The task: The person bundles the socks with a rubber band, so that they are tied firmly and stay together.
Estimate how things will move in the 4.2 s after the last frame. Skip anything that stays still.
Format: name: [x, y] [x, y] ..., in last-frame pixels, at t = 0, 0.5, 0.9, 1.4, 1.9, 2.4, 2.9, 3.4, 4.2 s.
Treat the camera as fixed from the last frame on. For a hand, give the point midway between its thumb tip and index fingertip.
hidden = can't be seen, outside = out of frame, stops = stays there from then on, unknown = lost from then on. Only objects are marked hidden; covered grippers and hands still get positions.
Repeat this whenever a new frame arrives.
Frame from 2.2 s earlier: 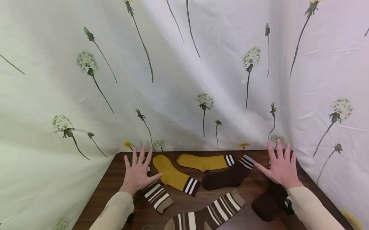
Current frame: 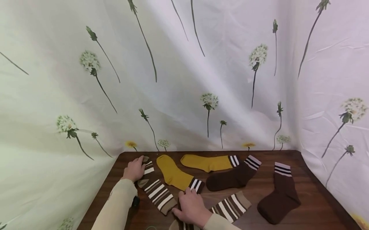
brown and white striped sock: [149, 185] [149, 185] [149, 184] [150, 184] [156, 181] [169, 180] [181, 184] [191, 185] [205, 195]
left hand: [137, 161] [134, 159] [133, 160] [130, 162] [129, 160] [138, 169] [144, 177] [150, 182] [160, 198]
right hand: [169, 206] [166, 203] [166, 205] [168, 205] [174, 189] [189, 180] [206, 176] [220, 175] [235, 175]

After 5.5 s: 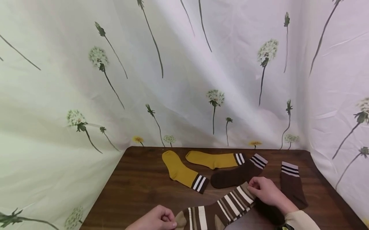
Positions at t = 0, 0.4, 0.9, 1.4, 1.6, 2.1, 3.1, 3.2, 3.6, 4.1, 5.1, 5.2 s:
brown and white striped sock: [213, 213] [213, 214] [213, 214] [212, 214] [212, 213] [209, 210] [208, 203] stops
brown and white striped sock: [210, 216] [210, 216] [210, 216] [206, 229] [206, 229] [204, 224] [201, 215] stops
left hand: [167, 226] [169, 227] [168, 226] [169, 225] [168, 223] [166, 213] [165, 195] [165, 193] [164, 197] [163, 198] [163, 200] [163, 200]
right hand: [240, 188] [241, 190] [241, 192] [241, 193] [241, 193] [240, 192] [239, 196] stops

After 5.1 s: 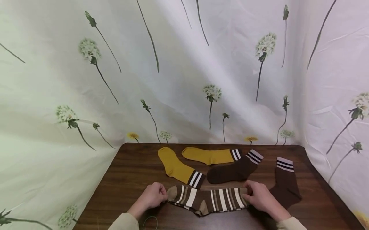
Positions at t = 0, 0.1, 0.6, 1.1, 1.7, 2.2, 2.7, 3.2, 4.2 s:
left hand: [159, 197] [159, 198] [154, 180] [148, 163] [150, 158] [154, 153] [157, 150] stops
right hand: [235, 193] [235, 193] [227, 183] [205, 181] [193, 179] stops

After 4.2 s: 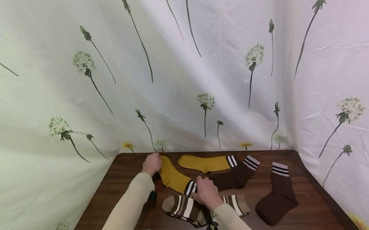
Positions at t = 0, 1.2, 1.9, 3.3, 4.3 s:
mustard yellow sock with striped cuff: [174, 178] [172, 181] [181, 179] [200, 190] [204, 199]
left hand: [153, 158] [143, 164] [147, 166] [158, 183] [161, 190]
right hand: [188, 187] [193, 184] [204, 177] [226, 180] [232, 188]

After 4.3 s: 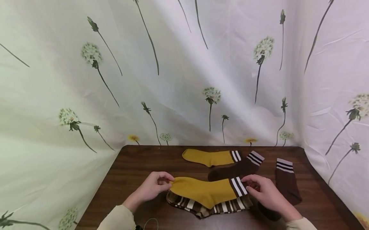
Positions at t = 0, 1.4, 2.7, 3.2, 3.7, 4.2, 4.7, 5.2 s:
mustard yellow sock with striped cuff: [208, 192] [209, 201] stops
left hand: [166, 183] [167, 190] [168, 192] [169, 192] [169, 181] [173, 172] [174, 165] [177, 159]
right hand: [236, 183] [236, 192] [235, 198] [234, 198] [233, 188] [231, 175] [231, 164] [232, 157]

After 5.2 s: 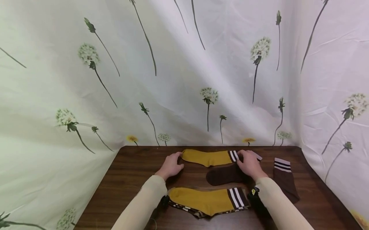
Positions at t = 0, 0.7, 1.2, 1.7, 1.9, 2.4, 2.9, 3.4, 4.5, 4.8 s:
mustard yellow sock with striped cuff: [208, 158] [208, 158] [208, 159] [207, 161] [206, 161] [206, 167] [207, 168] [207, 169] [206, 178] [206, 182]
left hand: [176, 159] [180, 157] [178, 159] [175, 160] [174, 159] [172, 164] [173, 167] [171, 168] [166, 171] [165, 173]
right hand: [230, 157] [227, 157] [229, 158] [227, 156] [226, 153] [226, 154] [228, 155] [230, 158] [236, 170] [238, 174]

